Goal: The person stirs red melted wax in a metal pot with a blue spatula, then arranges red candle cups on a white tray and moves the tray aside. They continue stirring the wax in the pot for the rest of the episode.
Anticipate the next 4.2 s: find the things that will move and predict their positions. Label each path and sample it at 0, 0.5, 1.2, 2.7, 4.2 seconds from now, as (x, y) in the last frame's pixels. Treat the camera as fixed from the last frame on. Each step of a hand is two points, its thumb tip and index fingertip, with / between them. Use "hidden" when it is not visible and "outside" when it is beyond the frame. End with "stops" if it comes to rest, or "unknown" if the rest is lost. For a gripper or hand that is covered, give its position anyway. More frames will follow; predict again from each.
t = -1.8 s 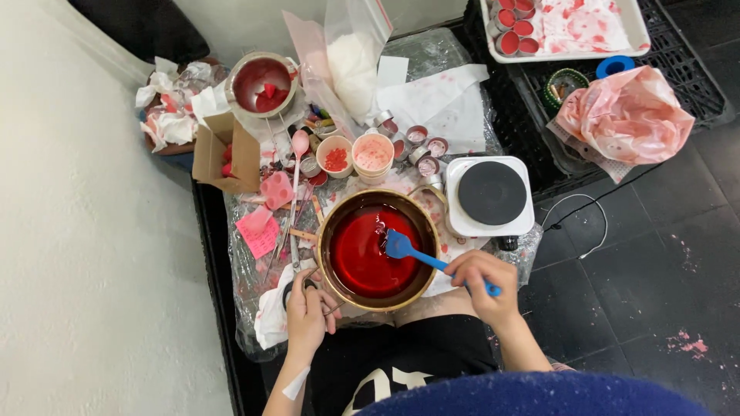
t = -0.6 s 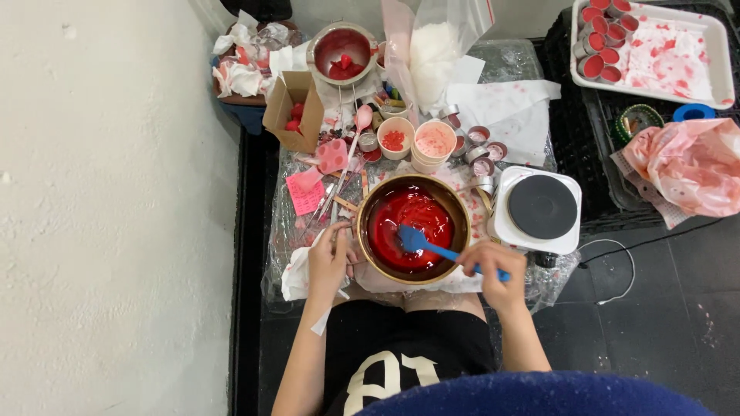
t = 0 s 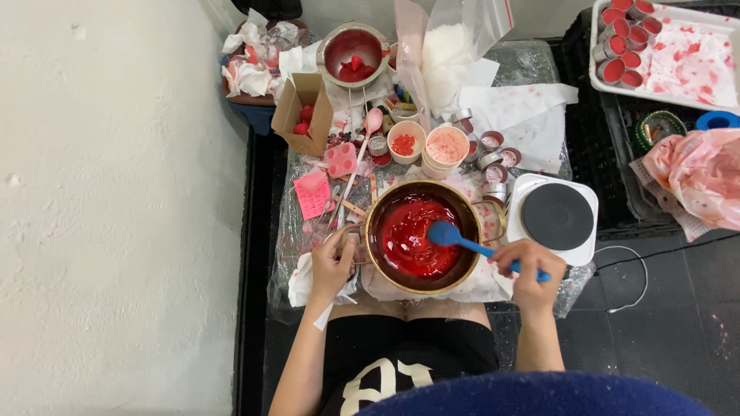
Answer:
blue spatula: (481, 250) (456, 244) (461, 242) (453, 251) (460, 212)
right hand: (521, 245)/(499, 265) (484, 245)/(473, 256) (492, 240)/(480, 256) (475, 260)/(467, 265) (473, 212)/(476, 199)

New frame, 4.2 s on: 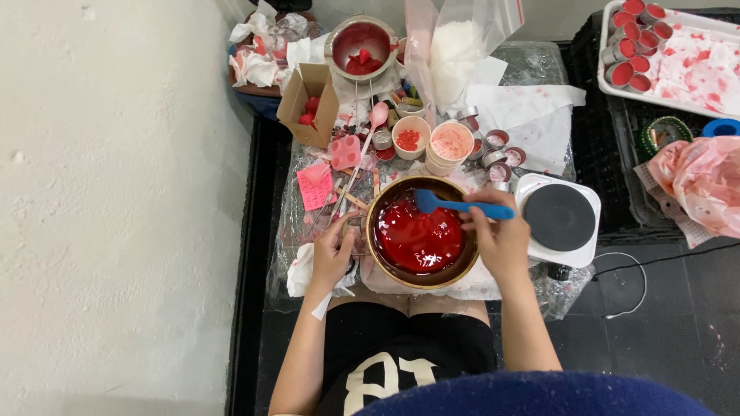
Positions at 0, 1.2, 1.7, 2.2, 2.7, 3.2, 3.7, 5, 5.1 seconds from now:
blue spatula: (462, 207) (461, 227) (482, 234) (463, 245) (484, 243) (491, 211) (418, 225) (407, 236) (408, 232)
left hand: (354, 229)/(357, 212) (355, 230)/(359, 213) (355, 231)/(358, 213) (356, 229)/(359, 213) (358, 234)/(358, 213) (356, 244)/(358, 210) stops
right hand: (475, 207)/(479, 195) (473, 230)/(469, 230) (503, 230)/(489, 243) (484, 244)/(473, 253) (505, 237)/(493, 250) (503, 213)/(516, 206) (430, 230)/(428, 219) (415, 248)/(415, 247) (418, 246)/(417, 245)

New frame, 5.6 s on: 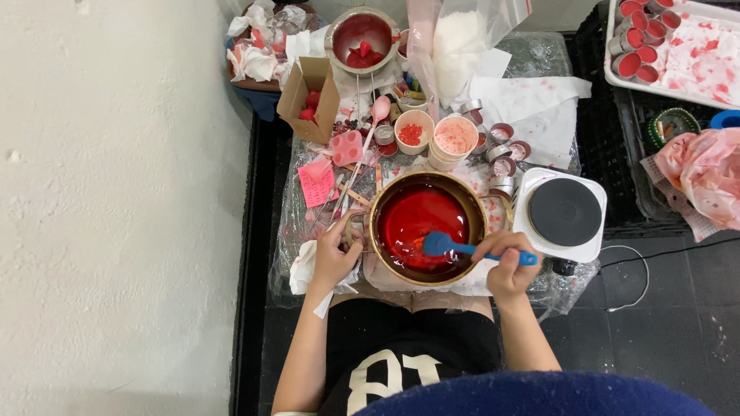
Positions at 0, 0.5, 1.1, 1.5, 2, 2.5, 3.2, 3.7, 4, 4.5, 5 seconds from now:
blue spatula: (475, 251) (478, 260) (466, 246) (468, 246) (490, 252) (470, 249) (468, 253) (482, 251) (469, 242) (482, 224) (479, 220)
left hand: (359, 241)/(362, 210) (360, 241)/(361, 210) (360, 241)/(363, 211) (360, 242)/(363, 212) (361, 242)/(361, 213) (363, 244)/(364, 214) (362, 243)/(364, 213) (363, 242)/(361, 211) (364, 234)/(362, 210) (368, 222)/(370, 211) (371, 165)/(348, 142)
right hand: (509, 249)/(492, 252) (513, 268)/(484, 271) (497, 261)/(478, 259) (491, 257)/(480, 260) (531, 267)/(496, 266) (498, 255)/(483, 261) (487, 247)/(477, 261) (509, 246)/(490, 261) (500, 233)/(486, 249) (514, 210)/(499, 238) (510, 209)/(497, 235)

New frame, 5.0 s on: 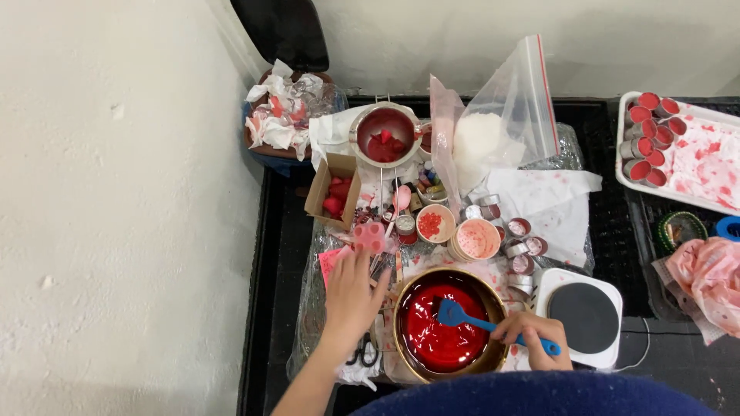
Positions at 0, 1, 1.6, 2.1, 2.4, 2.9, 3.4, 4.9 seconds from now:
gold metal pot: (450, 325) (450, 325) (450, 325) (450, 325) (450, 325) (436, 331) stops
blue spatula: (495, 328) (486, 345) (494, 345) (495, 353) (486, 364) (488, 350) (489, 368) (452, 346)
small steel melting pot with wire handle: (385, 135) (383, 135) (384, 147) (381, 154) stops
left hand: (388, 271)/(366, 245) (392, 186)/(378, 184) (397, 190)/(378, 184) (394, 266)/(382, 234) (373, 323)/(370, 302) (377, 341)/(366, 308) stops
right hand: (528, 326)/(513, 345) (509, 351)/(500, 363) (522, 348)/(505, 361) (519, 345)/(503, 362) (515, 355)/(501, 371) (515, 350)/(495, 365) (515, 362)/(499, 378) (457, 354)/(460, 344)

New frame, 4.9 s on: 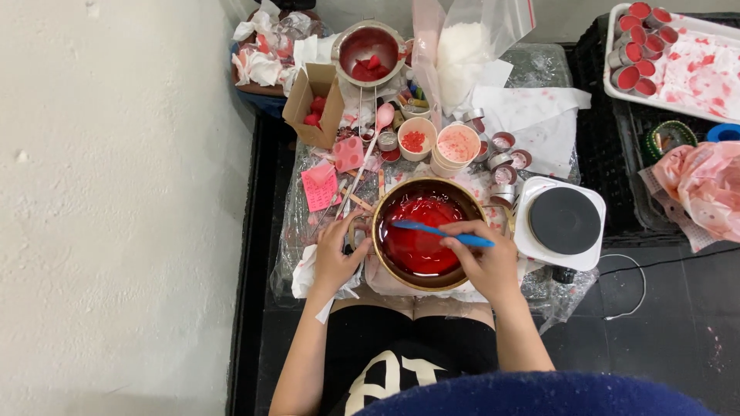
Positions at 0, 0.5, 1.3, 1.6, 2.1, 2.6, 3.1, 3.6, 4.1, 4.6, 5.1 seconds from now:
blue spatula: (442, 232) (412, 239) (429, 259) (429, 269) (444, 261) (453, 263) (455, 264) (485, 261) (468, 244) (481, 250) (473, 242)
left hand: (371, 240)/(361, 212) (381, 264)/(358, 207) stops
right hand: (447, 239)/(449, 229) (419, 239)/(416, 238) (442, 275)/(439, 269) (445, 289)/(440, 282) (467, 273)/(457, 271) (480, 268)/(467, 274) (477, 265)/(467, 275) (512, 257)/(494, 271) (493, 247)/(482, 258) (500, 246)/(486, 258) (493, 249)/(482, 254)

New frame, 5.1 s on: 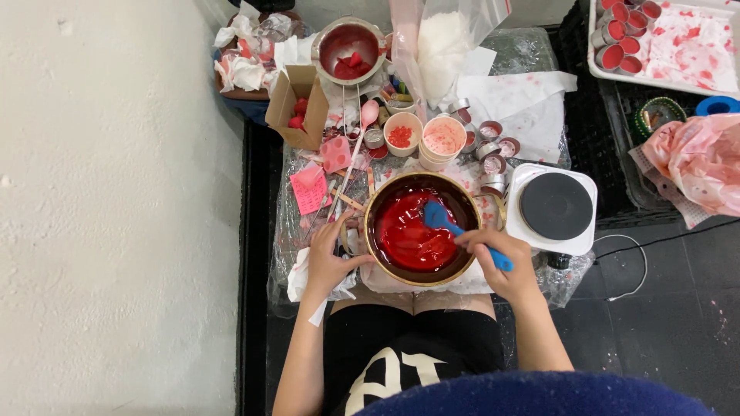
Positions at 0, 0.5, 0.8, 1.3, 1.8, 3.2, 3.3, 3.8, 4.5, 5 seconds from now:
blue spatula: (465, 235) (486, 237) (475, 247) (471, 233) (478, 243) (454, 216) (441, 216) (452, 251) (486, 225) (447, 242)
right hand: (485, 240)/(474, 246) (507, 231)/(491, 247) (501, 237)/(486, 255) (492, 232)/(479, 247) (496, 238)/(484, 256) (462, 225)/(467, 215) (451, 225)/(457, 215) (461, 245)/(460, 251) (492, 220)/(491, 223) (457, 243)/(457, 244)

